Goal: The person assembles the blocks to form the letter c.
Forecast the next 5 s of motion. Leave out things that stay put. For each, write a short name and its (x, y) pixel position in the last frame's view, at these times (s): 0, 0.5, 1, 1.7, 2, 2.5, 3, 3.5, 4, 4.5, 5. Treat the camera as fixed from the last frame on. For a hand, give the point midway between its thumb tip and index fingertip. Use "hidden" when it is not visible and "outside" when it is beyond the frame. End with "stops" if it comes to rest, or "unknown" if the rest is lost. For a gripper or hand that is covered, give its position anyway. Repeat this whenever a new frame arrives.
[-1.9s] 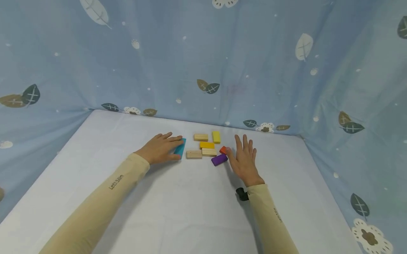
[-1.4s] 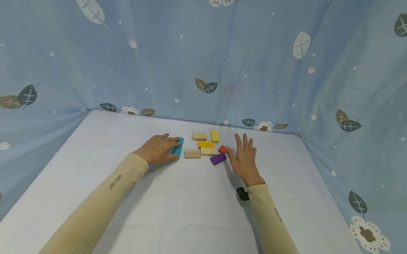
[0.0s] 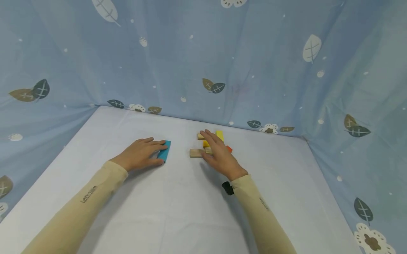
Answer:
long blue block: (164, 152) (159, 155) (157, 158) stops
plain wooden block: (197, 153) (197, 153) (193, 153) (190, 150) (186, 147) (176, 144) (173, 145) (172, 145) (171, 144) (168, 144) (167, 144)
left hand: (162, 155) (157, 159) (154, 163) unknown
right hand: (200, 144) (192, 150) (191, 155) (187, 153) (184, 150) (173, 144) (171, 144) (170, 145) (169, 145) stops

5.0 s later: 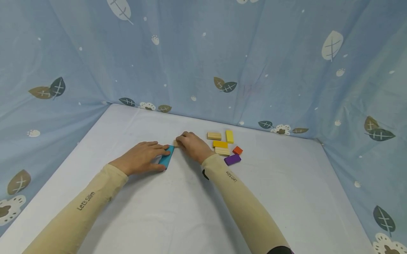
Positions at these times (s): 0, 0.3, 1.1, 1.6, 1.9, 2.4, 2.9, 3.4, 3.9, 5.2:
right hand: (175, 144) (175, 144) (175, 143) (179, 139) (186, 137) (209, 140) (226, 151) (230, 158) (229, 163) (229, 163)

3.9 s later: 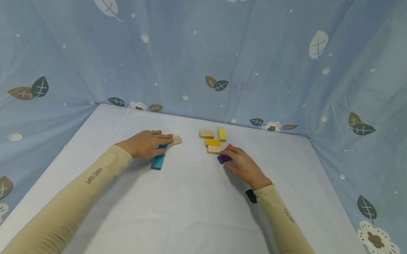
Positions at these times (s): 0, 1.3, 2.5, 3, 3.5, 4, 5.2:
purple block: (225, 158) (224, 160) (192, 156) (179, 162) (176, 171) (175, 173) (166, 176)
right hand: (222, 161) (222, 161) (187, 158) (174, 163) (170, 173) (171, 175) (161, 178)

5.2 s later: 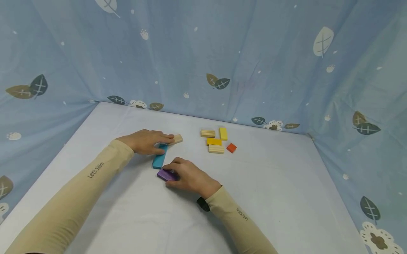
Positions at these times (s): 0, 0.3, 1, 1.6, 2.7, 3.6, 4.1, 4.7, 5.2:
right hand: (162, 178) (161, 179) (162, 181) (159, 183) (159, 182) (160, 183) (160, 183) (176, 164) (196, 147)

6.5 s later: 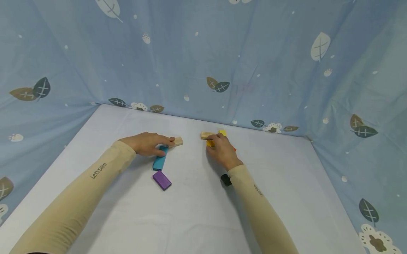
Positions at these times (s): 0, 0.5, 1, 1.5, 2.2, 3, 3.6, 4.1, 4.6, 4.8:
golden yellow block: (211, 143) (210, 143) (209, 143) (207, 142) (195, 144) (195, 146) (192, 143) (190, 140) stops
right hand: (206, 144) (206, 145) (206, 145) (203, 144) (191, 145) (192, 146) (188, 144) (186, 142) stops

